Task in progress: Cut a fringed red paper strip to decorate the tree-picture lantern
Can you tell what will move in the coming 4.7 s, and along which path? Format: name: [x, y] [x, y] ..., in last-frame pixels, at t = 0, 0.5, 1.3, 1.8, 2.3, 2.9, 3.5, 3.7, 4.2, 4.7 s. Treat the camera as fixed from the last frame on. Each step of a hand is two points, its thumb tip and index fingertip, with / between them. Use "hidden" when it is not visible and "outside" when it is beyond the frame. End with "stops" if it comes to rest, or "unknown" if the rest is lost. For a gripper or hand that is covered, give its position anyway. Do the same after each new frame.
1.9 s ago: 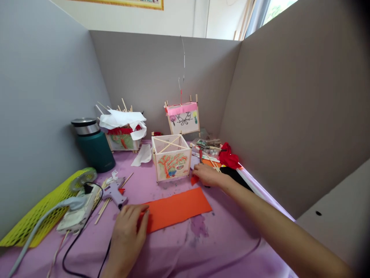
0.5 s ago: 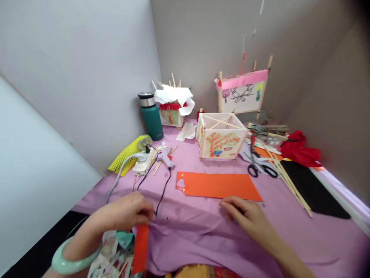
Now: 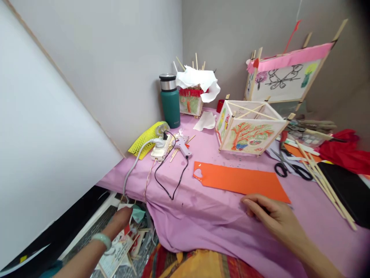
wide red-orange paper sheet: [239, 181] [239, 181] [239, 181] [239, 181] [241, 180] [226, 139] [196, 127] [199, 126] [197, 127] [196, 131]
narrow red paper strip: hidden hidden hidden hidden hidden [251, 175] [242, 175] [242, 174] [253, 168] [266, 160]
left hand: [136, 217]/[134, 218] [173, 235]/[174, 244] [228, 137]/[223, 129] [222, 143]/[219, 143] [220, 173]/[218, 167] [204, 144]/[200, 147] [189, 126]/[186, 124] [190, 124]/[190, 122] [204, 122]/[204, 120] [234, 132]/[230, 132]
right hand: [246, 201]/[243, 208] [254, 190]/[246, 190] [281, 139]/[286, 131] [272, 155]/[267, 154] [270, 181]/[273, 175] [292, 172]/[288, 171] [250, 178]/[246, 175] [251, 178]/[246, 175] [265, 172]/[258, 172] [274, 171]/[267, 166]

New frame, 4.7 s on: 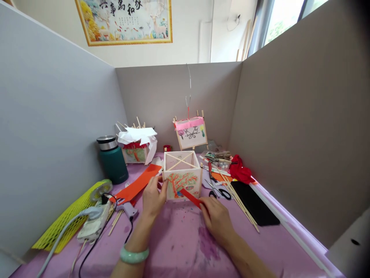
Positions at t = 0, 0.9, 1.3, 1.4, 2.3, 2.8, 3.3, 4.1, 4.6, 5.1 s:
narrow red paper strip: [193, 199] [194, 198] [194, 205] [195, 209] [188, 210] [187, 210] [187, 209] [190, 206] [192, 205] [193, 209]
left hand: [167, 180]/[166, 180] [166, 191]/[165, 192] [166, 192]/[164, 186] [165, 193]/[164, 183] [158, 192]/[158, 181] [156, 192]/[145, 182] [154, 190]/[145, 178] [190, 211]/[196, 203] [186, 212]/[187, 209] [192, 216]/[188, 204]
right hand: [203, 205]/[198, 202] [208, 204]/[199, 196] [209, 207]/[199, 203] [208, 208]/[200, 206] [201, 212]/[196, 212] [197, 211]/[196, 212] [197, 211]/[196, 213] [197, 211]/[193, 213] [213, 196]/[211, 196] [216, 195]/[217, 190]

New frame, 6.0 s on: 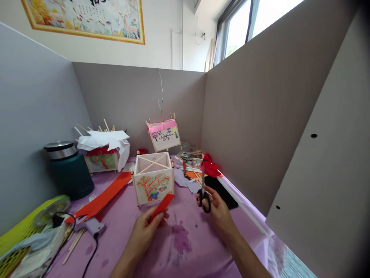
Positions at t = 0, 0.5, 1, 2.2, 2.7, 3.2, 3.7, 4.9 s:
narrow red paper strip: [162, 206] [164, 206] [164, 217] [170, 218] [160, 238] [161, 236] [158, 238] [148, 244]
black-handled scissors: [203, 194] [192, 209] [197, 211] [197, 211] [197, 211] [197, 211] [197, 211] [175, 217]
left hand: [165, 212]/[167, 211] [169, 212]/[167, 218] [169, 214]/[168, 218] [168, 216]/[166, 229] [167, 213]/[166, 219] [172, 218]/[171, 224] [172, 218]/[168, 224] [164, 211]/[164, 216]
right hand: [203, 197]/[202, 188] [199, 214]/[194, 207] [175, 211]/[175, 218] [172, 208]/[173, 216] [169, 212]/[170, 220] [175, 205]/[176, 217] [178, 208]/[176, 215] [177, 231]/[170, 213]

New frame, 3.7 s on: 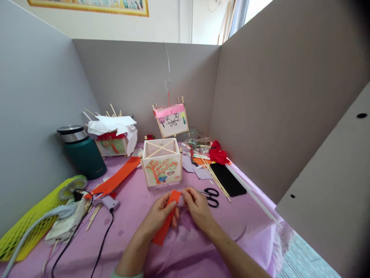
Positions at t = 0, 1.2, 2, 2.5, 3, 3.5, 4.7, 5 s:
narrow red paper strip: [168, 217] [159, 221] [160, 219] stops
black-handled scissors: [206, 195] [183, 200] [184, 203] stops
left hand: [180, 200]/[177, 205] [172, 194]/[172, 198] [171, 194]/[172, 198] [171, 194]/[172, 198] [169, 191]/[171, 201] stops
right hand: [186, 191]/[185, 198] [185, 212]/[178, 196] [189, 212]/[180, 202] [189, 211]/[180, 202] [189, 210]/[180, 202] [190, 210]/[179, 203] [188, 213]/[180, 203] [189, 213]/[180, 204]

